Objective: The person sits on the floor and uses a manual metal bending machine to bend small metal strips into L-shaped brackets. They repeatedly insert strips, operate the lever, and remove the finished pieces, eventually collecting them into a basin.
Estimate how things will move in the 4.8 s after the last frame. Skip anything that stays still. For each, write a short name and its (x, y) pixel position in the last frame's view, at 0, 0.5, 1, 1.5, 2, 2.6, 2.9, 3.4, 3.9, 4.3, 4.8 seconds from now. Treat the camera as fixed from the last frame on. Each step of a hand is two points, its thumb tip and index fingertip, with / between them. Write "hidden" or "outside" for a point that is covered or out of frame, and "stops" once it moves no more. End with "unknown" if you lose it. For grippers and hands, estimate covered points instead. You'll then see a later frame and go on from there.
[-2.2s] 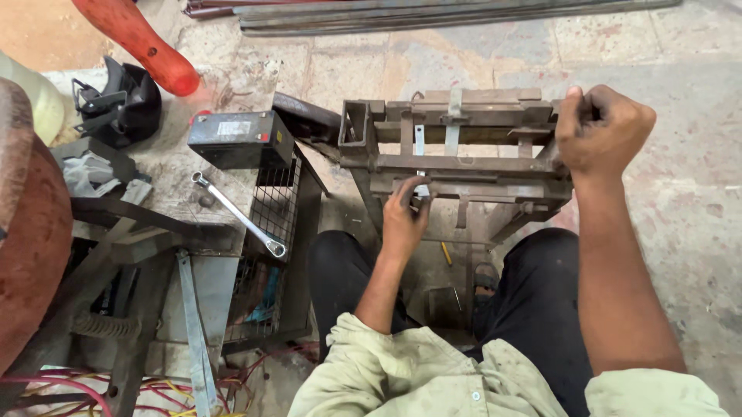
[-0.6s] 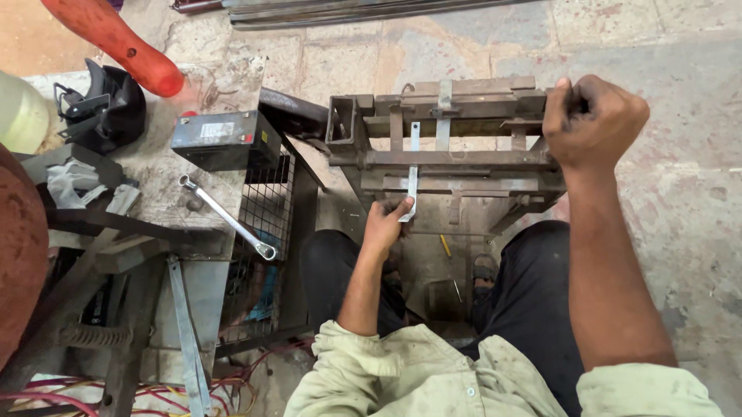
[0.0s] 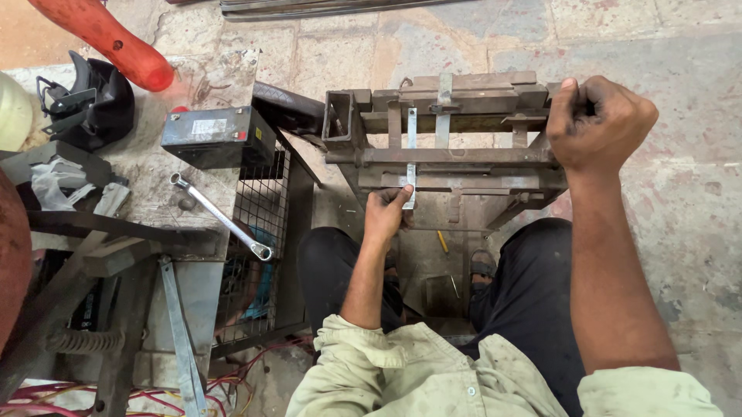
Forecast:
bending machine lever handle: (581, 110) (582, 110) (560, 194) (585, 152) (573, 98) (571, 100) (568, 101) (579, 95) (574, 95) (576, 97) (568, 100)
galvanized metal strip with holes: (410, 174) (411, 174) (410, 175) (409, 173) (333, 201) (205, 119) (189, 128) (190, 138) (192, 149) (194, 162) (505, 284)
left hand: (409, 186)/(411, 206) (410, 185)/(412, 205) (394, 183)/(403, 208) (410, 195)/(405, 178) (334, 210)/(319, 179) (221, 125)/(218, 104) (222, 173)/(212, 109) (229, 160)/(227, 106) (221, 156)/(219, 105) (239, 165)/(159, 118) (502, 291)/(492, 274)
right hand: (575, 85)/(576, 119) (576, 85)/(575, 118) (545, 204)/(547, 224) (572, 129)/(577, 158) (573, 92)/(575, 107) (576, 91)/(575, 104) (573, 94)/(575, 109) (578, 90)/(582, 107) (578, 87)/(579, 104) (573, 79)/(579, 101) (550, 92)/(563, 107)

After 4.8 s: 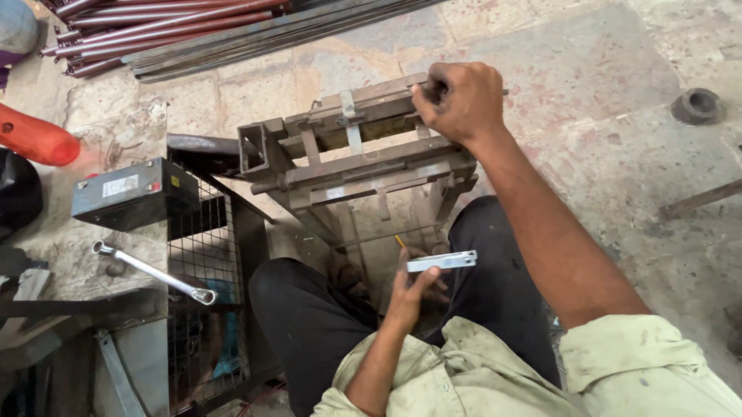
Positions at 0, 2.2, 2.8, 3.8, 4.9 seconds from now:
bending machine lever handle: (435, 90) (448, 87) (459, 85) (458, 84) (463, 92)
galvanized metal strip with holes: (125, 388) hidden (344, 211) (340, 193) (336, 185)
right hand: (418, 87)/(434, 97) (435, 73)/(449, 85) (437, 75)/(452, 84) (439, 69)/(454, 90) (449, 80)/(457, 96)

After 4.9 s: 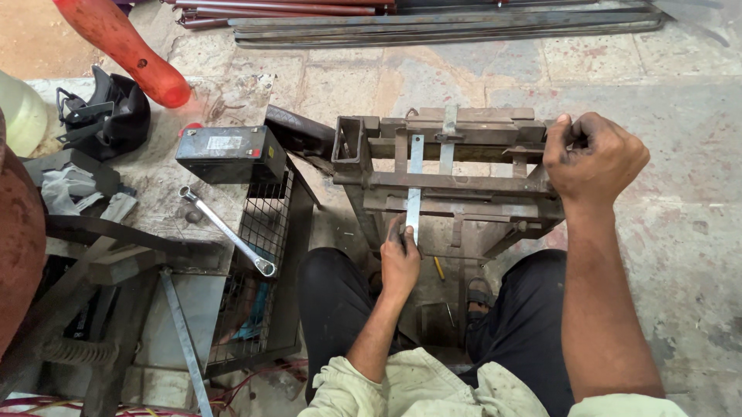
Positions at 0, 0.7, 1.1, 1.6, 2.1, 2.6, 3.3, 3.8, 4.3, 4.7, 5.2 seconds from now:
bending machine lever handle: (574, 141) (574, 156) (553, 238) (565, 132) (582, 166) stops
galvanized metal strip with holes: (414, 199) (413, 198) (413, 219) (422, 224) (429, 272) (440, 298) (443, 300) (451, 301) (458, 301) (449, 302) (444, 301)
left hand: (408, 226)/(408, 216) (407, 229)/(406, 220) (374, 235)/(381, 224) (422, 234)/(422, 232) (427, 298)/(434, 295) (441, 301)/(441, 302) (441, 303)/(435, 300) (443, 309)/(443, 306) (448, 313)/(448, 315) (441, 314)/(438, 297) (441, 308)/(446, 322)
right hand: (571, 128)/(573, 146) (565, 148)/(569, 168) (533, 257)/(539, 278) (564, 118)/(569, 138) (503, 205)/(516, 175) (456, 290)/(456, 280) (459, 290)/(459, 289) (470, 286)/(455, 293) (476, 279)/(462, 292) (477, 278)/(468, 272) (454, 290)/(458, 279)

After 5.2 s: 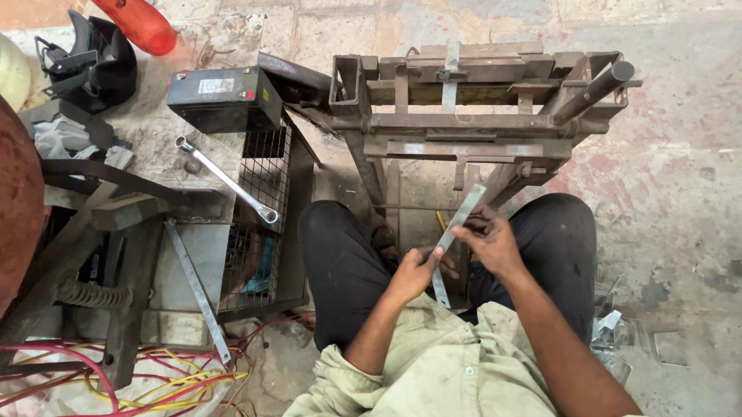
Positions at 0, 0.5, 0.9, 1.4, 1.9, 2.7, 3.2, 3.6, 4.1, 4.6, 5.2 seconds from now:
bending machine lever handle: (590, 94) (590, 94) (590, 94) (590, 94) (590, 94) (591, 53) (603, 50) (604, 54) (601, 56) (603, 54) (603, 107)
galvanized metal strip with holes: (445, 243) (441, 252) (441, 253) (444, 247) (410, 185) (413, 164) (407, 201) (395, 184) (401, 188) (410, 155) (410, 154)
left hand: (443, 249)/(447, 262) (444, 250)/(438, 258) (444, 251)/(440, 257) (438, 246)/(436, 248) (409, 195)/(411, 205) (417, 175)/(420, 180) (403, 214)/(413, 210) (405, 190)/(398, 187) (408, 192)/(404, 186) (418, 158)/(415, 164) (417, 154)/(416, 160)
right hand: (455, 231)/(460, 221) (445, 237)/(450, 230) (445, 237)/(448, 233) (448, 218)/(449, 221) (471, 204)/(465, 201) (583, 33)/(580, 41) (597, 37)/(589, 47) (598, 38)/(590, 48) (598, 39)/(587, 49) (596, 39)/(591, 53) (597, 70)/(588, 87)

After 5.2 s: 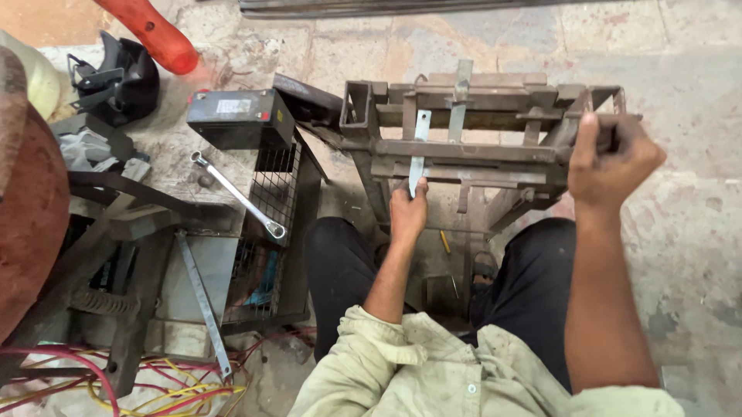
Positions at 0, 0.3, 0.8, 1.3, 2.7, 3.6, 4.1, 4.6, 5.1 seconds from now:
bending machine lever handle: (603, 139) (605, 87) (606, 88) (604, 91) (604, 95) (605, 88) (603, 92) (606, 89) (609, 94)
galvanized metal strip with holes: (415, 176) (418, 185) (412, 226) (421, 217) (418, 176) (415, 214) (416, 210) (418, 169) (419, 163)
left hand: (422, 176)/(421, 182) (426, 187)/(416, 197) (411, 229)/(411, 228) (420, 212)/(430, 228) (415, 178)/(428, 192) (413, 208)/(425, 222) (414, 213)/(423, 217) (415, 181)/(417, 190) (417, 175)/(415, 185)
right hand: (596, 106)/(587, 121) (597, 79)/(591, 91) (599, 76)/(593, 90) (598, 77)/(590, 91) (600, 82)/(590, 96) (597, 76)/(593, 87) stops

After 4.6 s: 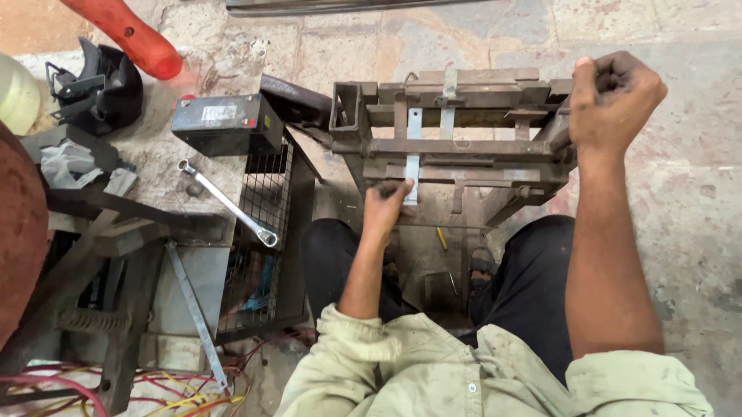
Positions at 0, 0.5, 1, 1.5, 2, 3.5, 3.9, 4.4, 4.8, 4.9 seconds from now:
bending machine lever handle: (601, 86) (603, 90) (603, 91) (604, 90) (604, 101) (594, 89) (595, 95) (600, 89) (612, 80) (621, 80)
galvanized metal strip with holes: (412, 171) (413, 165) (414, 164) (414, 163) (415, 165) (279, 148) (215, 105) (214, 121) (253, 98) (261, 103)
left hand: (409, 183)/(412, 192) (411, 177)/(410, 187) (412, 178)/(412, 189) (412, 177)/(412, 189) (412, 177)/(412, 188) (264, 160)/(273, 165) (218, 99)/(206, 86) (263, 165)/(234, 100) (269, 128)/(245, 71) (288, 130)/(248, 77)
right hand: (591, 74)/(586, 87) (592, 72)/(583, 86) (590, 69)/(586, 84) (592, 69)/(585, 85) (593, 79)/(583, 96) (585, 81)/(585, 90) (588, 85)/(584, 93) (585, 80)/(589, 92) (594, 61)/(594, 75) (598, 72)/(613, 65)

